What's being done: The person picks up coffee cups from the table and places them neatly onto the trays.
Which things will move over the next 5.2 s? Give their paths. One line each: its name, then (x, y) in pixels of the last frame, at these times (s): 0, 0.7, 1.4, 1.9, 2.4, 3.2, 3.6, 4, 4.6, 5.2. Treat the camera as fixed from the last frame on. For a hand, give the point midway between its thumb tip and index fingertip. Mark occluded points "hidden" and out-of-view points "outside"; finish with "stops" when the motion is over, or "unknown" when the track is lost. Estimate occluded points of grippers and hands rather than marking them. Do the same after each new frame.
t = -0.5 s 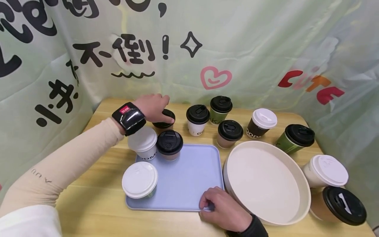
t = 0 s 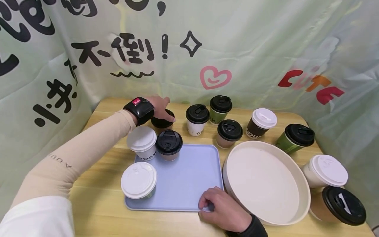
brown paper cup with black lid: (163, 122) (164, 121) (164, 120) (170, 104) (189, 135) (183, 180) (180, 182) stops
left hand: (174, 110) (174, 116) (173, 116) (178, 97) (199, 138) (189, 182) (185, 183) (183, 184) stops

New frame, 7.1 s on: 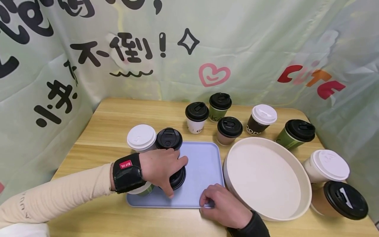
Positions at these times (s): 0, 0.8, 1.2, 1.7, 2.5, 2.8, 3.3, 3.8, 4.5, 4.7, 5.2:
left hand: (181, 181) (182, 183) (186, 182) (200, 150) (196, 113) (198, 115) (202, 116) (205, 116) stops

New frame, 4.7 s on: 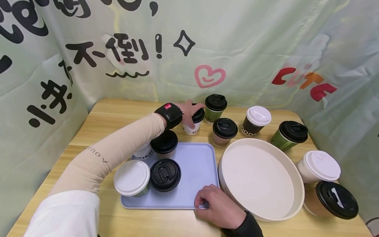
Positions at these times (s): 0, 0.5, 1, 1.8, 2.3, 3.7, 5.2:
white paper cup with black lid: (194, 119) (194, 120) (193, 121) (203, 116) (201, 140) (195, 145) (196, 145)
left hand: (204, 117) (203, 118) (203, 119) (211, 112) (211, 136) (205, 144) (205, 146)

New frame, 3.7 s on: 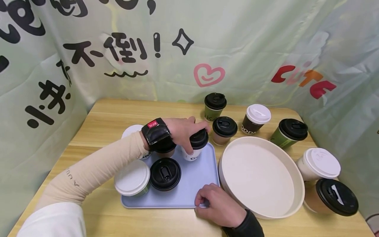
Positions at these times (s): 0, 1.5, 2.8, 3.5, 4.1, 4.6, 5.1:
green paper cup with black lid: (214, 106) (214, 106) (214, 106) (214, 106) (214, 106) (219, 107) (215, 114)
left hand: (204, 143) (205, 145) (205, 143) (213, 118) (214, 106) (218, 108) (219, 112)

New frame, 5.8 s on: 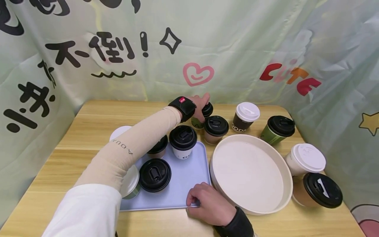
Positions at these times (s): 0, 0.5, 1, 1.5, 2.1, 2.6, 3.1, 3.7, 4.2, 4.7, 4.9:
green paper cup with black lid: (203, 114) (203, 114) (203, 113) (203, 113) (203, 102) (209, 107) (206, 145) (196, 171) (192, 172) stops
left hand: (209, 112) (210, 110) (211, 111) (211, 111) (211, 97) (217, 106) (216, 148) (206, 175) (202, 173) (199, 172) (199, 172)

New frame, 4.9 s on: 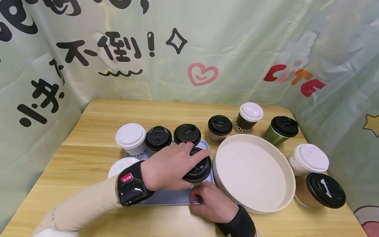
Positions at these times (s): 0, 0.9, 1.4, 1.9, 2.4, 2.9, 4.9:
green paper cup with black lid: (197, 168) (194, 168) (194, 169) (194, 169) (194, 169) (194, 169) (190, 171)
left hand: (203, 169) (199, 169) (198, 170) (198, 171) (198, 172) (198, 172) (242, 216)

